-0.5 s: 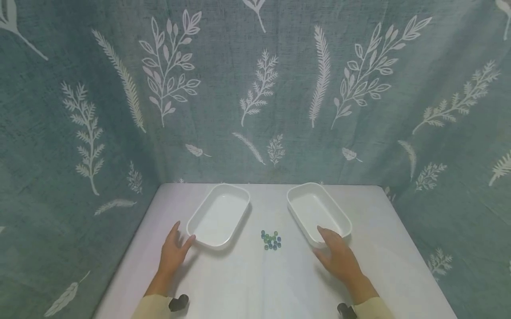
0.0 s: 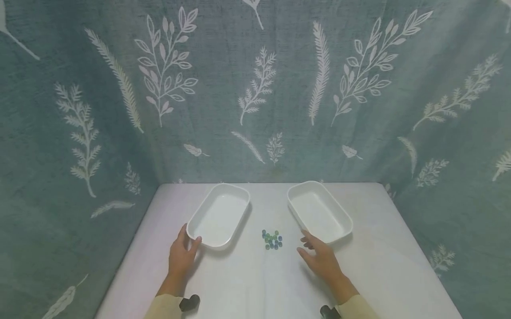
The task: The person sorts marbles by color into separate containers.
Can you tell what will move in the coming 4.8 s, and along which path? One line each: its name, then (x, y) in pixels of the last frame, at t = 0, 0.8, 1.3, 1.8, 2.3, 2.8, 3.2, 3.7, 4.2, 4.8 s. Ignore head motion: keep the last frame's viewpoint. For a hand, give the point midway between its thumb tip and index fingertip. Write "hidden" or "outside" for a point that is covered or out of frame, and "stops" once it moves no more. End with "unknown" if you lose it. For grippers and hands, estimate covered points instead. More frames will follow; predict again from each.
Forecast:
blue glass marble: (280, 245) (280, 242) (280, 243) (280, 243) (281, 242) (281, 242) (279, 234) (267, 226) (259, 223) (252, 213)
right hand: (292, 239) (273, 240) (272, 242) (272, 242) (273, 242) (273, 242) (272, 233) (259, 225) (250, 221) (244, 214)

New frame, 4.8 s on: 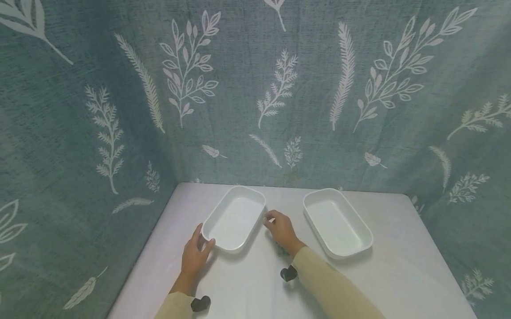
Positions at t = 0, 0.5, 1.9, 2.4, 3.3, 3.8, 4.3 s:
blue glass marble: (266, 220) (263, 218) (256, 217) (241, 208) stops
right hand: (258, 217) (254, 217) (249, 215) (253, 216) (272, 226) (286, 237) (289, 241)

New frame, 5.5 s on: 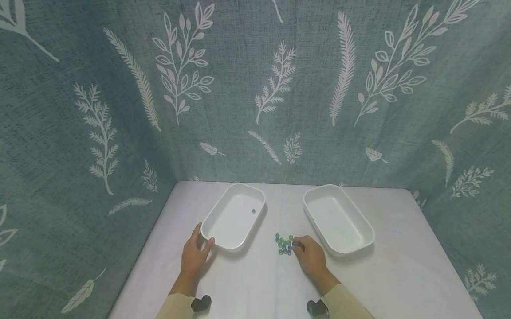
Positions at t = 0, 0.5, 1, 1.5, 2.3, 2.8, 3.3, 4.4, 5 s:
blue glass marble: (295, 244) (295, 243) (295, 243) (290, 242) (264, 243) (254, 242) (247, 241) (237, 235) (237, 235)
right hand: (287, 242) (289, 239) (288, 239) (283, 239) (256, 238) (245, 237) (239, 237) stops

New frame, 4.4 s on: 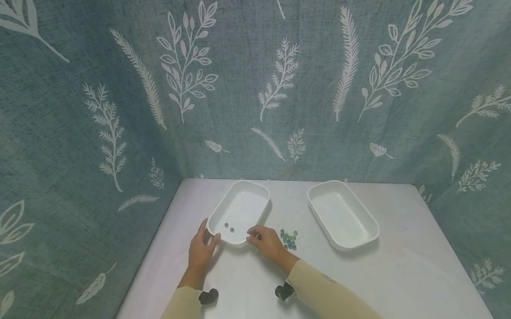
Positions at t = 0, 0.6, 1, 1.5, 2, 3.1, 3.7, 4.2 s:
right hand: (241, 234) (243, 235) (255, 233) (272, 231) (286, 229) (288, 245) stops

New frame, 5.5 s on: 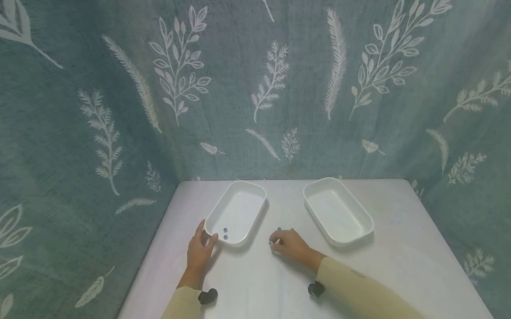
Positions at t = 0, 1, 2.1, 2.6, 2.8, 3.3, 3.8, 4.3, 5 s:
blue glass marble: (271, 242) (256, 237) (241, 231) (240, 231) (238, 232) (232, 219) stops
right hand: (264, 243) (247, 236) (236, 234) (235, 235) (235, 235) (236, 235) (241, 232) (269, 227) (287, 230)

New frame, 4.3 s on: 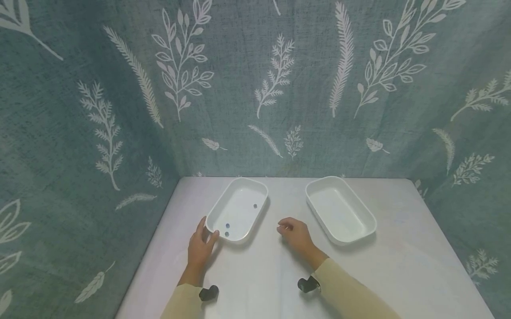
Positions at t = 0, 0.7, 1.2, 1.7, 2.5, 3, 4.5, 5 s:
blue glass marble: (292, 238) (292, 238) (292, 238) (292, 238) (291, 238) (292, 236) (265, 228) (259, 225)
right hand: (271, 225) (289, 229) (285, 235) (284, 238) (284, 237) (284, 234) (258, 226) (250, 225)

